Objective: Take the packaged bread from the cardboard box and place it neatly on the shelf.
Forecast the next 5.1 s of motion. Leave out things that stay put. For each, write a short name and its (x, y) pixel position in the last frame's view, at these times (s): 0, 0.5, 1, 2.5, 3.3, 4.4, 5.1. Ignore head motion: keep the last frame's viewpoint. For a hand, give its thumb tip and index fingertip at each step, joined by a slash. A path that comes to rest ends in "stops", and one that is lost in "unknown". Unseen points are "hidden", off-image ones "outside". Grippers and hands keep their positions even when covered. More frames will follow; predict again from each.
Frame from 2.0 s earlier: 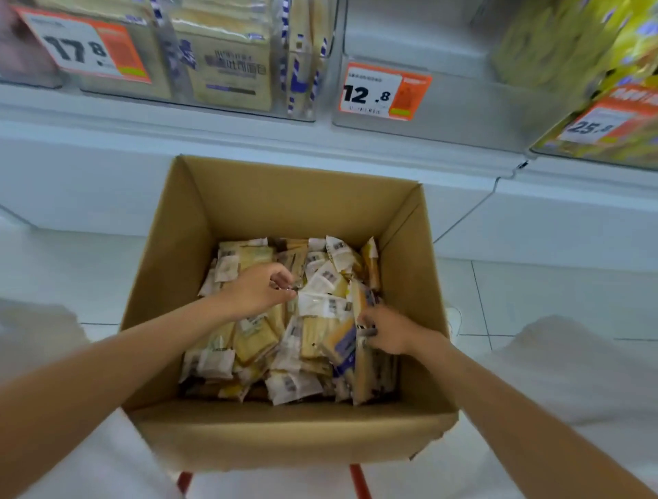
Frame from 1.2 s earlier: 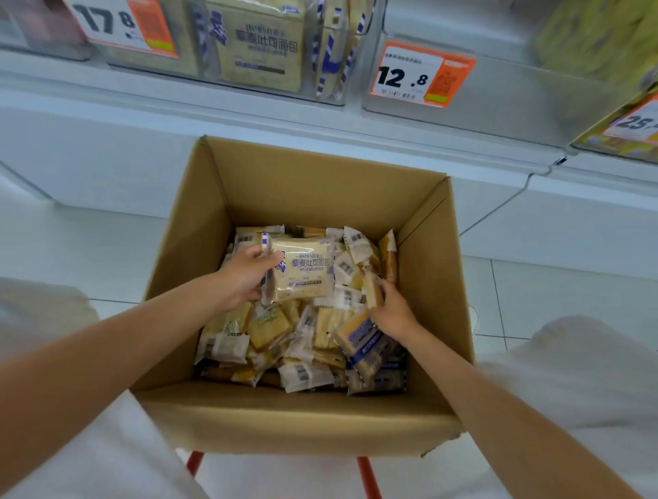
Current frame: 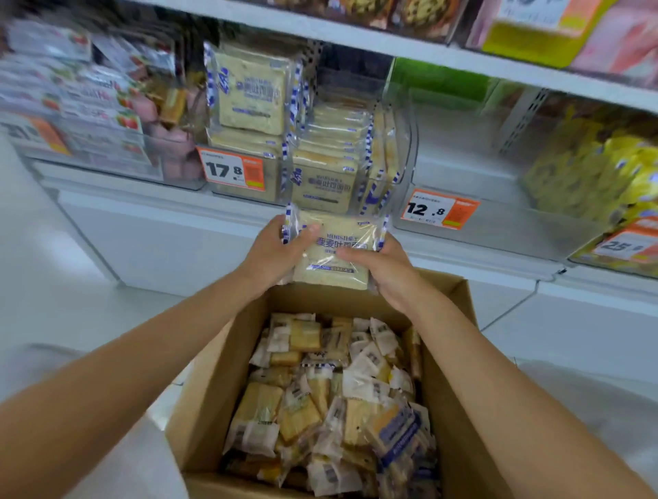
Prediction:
white toast packs with blue-striped edges: (334, 250) (359, 105) (350, 83) (346, 77) (339, 71) stops
left hand: (317, 222)/(307, 231) (281, 113)/(274, 68) (284, 115)/(276, 73) (282, 114)/(276, 76) (287, 184)/(293, 172) (367, 363)/(359, 346) (369, 365)/(360, 354)
right hand: (332, 251)/(349, 234) (351, 106)/(374, 109) (331, 76)/(370, 71) (348, 101)/(361, 74) (345, 183)/(341, 179) (383, 330)/(363, 336) (389, 359)/(387, 347)

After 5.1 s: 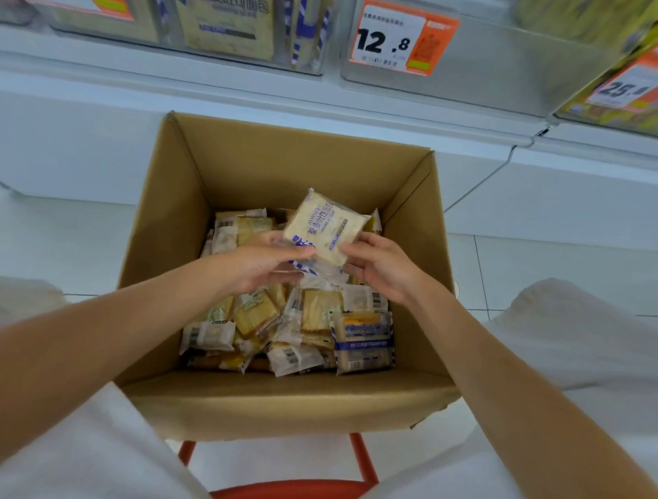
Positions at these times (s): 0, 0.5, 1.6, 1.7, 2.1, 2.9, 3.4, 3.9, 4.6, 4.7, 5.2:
white toast packs with blue-striped edges: (324, 228) (276, 247) (285, 221) (286, 228) (285, 213) outside outside outside outside outside outside
left hand: (317, 256)/(309, 246) (270, 260)/(256, 251) (268, 219)/(271, 209) (273, 205)/(282, 210) (272, 199)/(287, 201) outside outside outside outside outside (258, 207)/(258, 201)
right hand: (341, 248)/(341, 236) (344, 325)/(356, 319) (298, 221)/(311, 209) (294, 231)/(304, 191) (286, 210)/(283, 169) outside outside outside outside outside (328, 234)/(322, 223)

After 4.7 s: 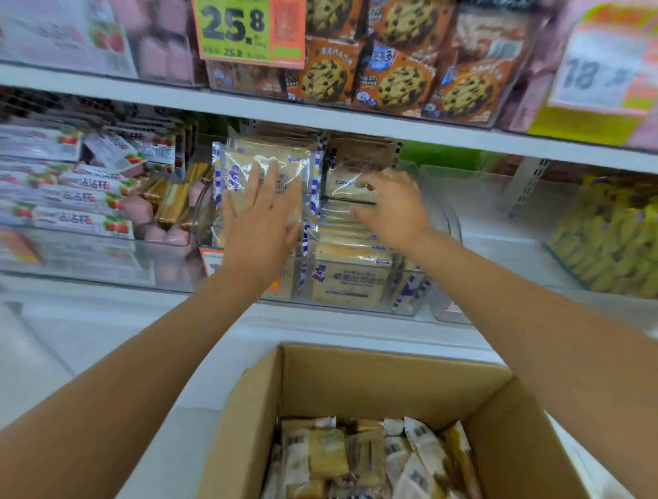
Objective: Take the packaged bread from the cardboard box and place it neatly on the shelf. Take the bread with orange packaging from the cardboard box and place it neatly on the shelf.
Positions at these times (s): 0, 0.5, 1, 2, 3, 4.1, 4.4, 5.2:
orange bread packs: hidden hidden hidden (401, 447) (370, 463) (378, 441) (396, 425) (520, 228)
left hand: (294, 220)/(296, 174) (364, 449)/(360, 439) outside (386, 443)/(368, 419) (369, 436)/(353, 425) (376, 459)/(367, 427) (413, 438)/(390, 419) (467, 207)/(442, 195)
right hand: (350, 205)/(356, 180) (436, 480)/(423, 459) outside (429, 450)/(416, 436) (389, 455)/(379, 453) (403, 448)/(424, 372) (414, 422)/(417, 397) (535, 221)/(525, 217)

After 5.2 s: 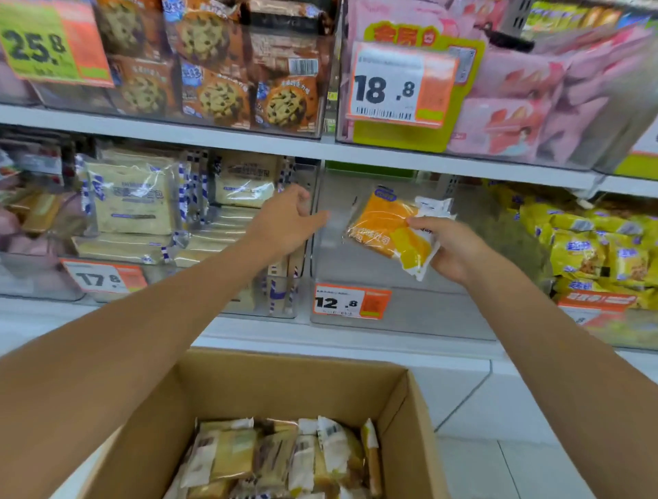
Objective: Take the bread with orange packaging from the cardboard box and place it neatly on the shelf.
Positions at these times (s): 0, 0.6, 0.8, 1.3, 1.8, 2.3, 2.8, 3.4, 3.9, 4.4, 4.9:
orange bread packs: (396, 231) (352, 226) (346, 224) (343, 223) (351, 230) stops
orange bread packs: hidden hidden hidden hidden hidden (330, 447) (310, 431) (235, 475) (202, 483) (232, 460) (260, 466)
left hand: (328, 213)/(312, 202) (323, 221)/(320, 203) (322, 221)/(319, 202) (323, 220)/(320, 200) (325, 246)/(307, 245) (236, 464)/(227, 465) (267, 457)/(248, 438) (226, 474)/(224, 465) (202, 472)/(197, 466) (222, 468)/(228, 460) (221, 430)/(253, 451)
right hand: (402, 225)/(399, 221) (356, 236)/(387, 186) (348, 242)/(345, 197) (347, 246)/(336, 202) (351, 260)/(361, 249) (321, 474)/(337, 447) (328, 424)/(320, 414) outside/(287, 497) outside (260, 453)/(282, 428) (291, 433)/(294, 399)

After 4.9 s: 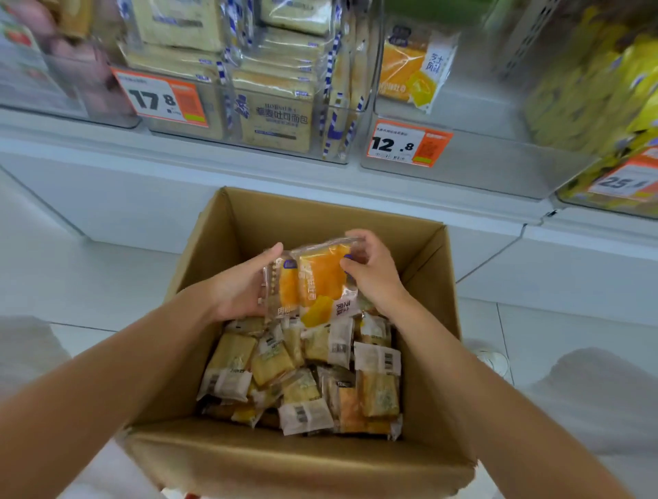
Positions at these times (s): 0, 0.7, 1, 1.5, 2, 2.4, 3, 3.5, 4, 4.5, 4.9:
orange bread packs: (314, 283) (386, 172) (452, 69) (407, 95) (401, 86) (409, 80) (424, 86) stops
white toast pack with blue-striped edges: (312, 293) (312, 293) (312, 293) (312, 293) (312, 293) (312, 293) (312, 293) (311, 294) (310, 255) (298, 23) outside
left hand: (284, 249)/(308, 272) (370, 108)/(373, 125) (398, 43)/(372, 32) (390, 57)/(377, 37) (391, 57)/(378, 34) (396, 59)/(377, 37) (301, 264)/(295, 259) (270, 303)/(268, 303) (289, 266)/(295, 249) (207, 37)/outside (212, 55)/(211, 28)
right hand: (340, 261)/(343, 235) (408, 155)/(406, 141) (470, 51)/(474, 42) (414, 104)/(449, 24) (395, 114)/(394, 49) (408, 93)/(419, 38) (355, 277)/(357, 271) (304, 299)/(321, 296) (321, 249)/(350, 205) (313, 2)/(340, 1) outside

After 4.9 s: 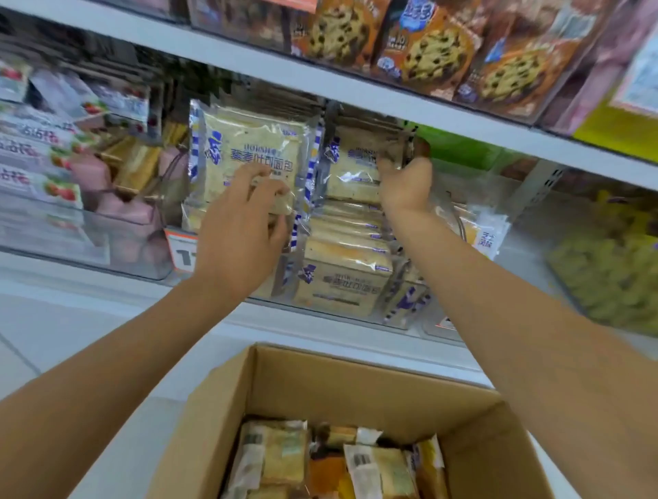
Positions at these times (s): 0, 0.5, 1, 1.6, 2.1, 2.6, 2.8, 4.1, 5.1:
white toast pack with blue-striped edges: (360, 167) (356, 175) (370, 175) stops
orange bread packs: outside outside outside outside outside (332, 497) (304, 482) (455, 425) (511, 254)
left hand: (279, 217)/(283, 192) (278, 217)/(284, 179) (324, 300)/(328, 301) (293, 492)/(292, 498) outside (318, 463)/(319, 467) (290, 454)/(284, 453) (370, 381)/(403, 408) (481, 244)/(453, 193)
right hand: (382, 156)/(390, 160) (327, 202)/(346, 147) (380, 295)/(379, 283) outside (395, 478)/(379, 497) (376, 471)/(367, 466) (380, 497)/(376, 456) (472, 396)/(467, 388) (501, 268)/(511, 228)

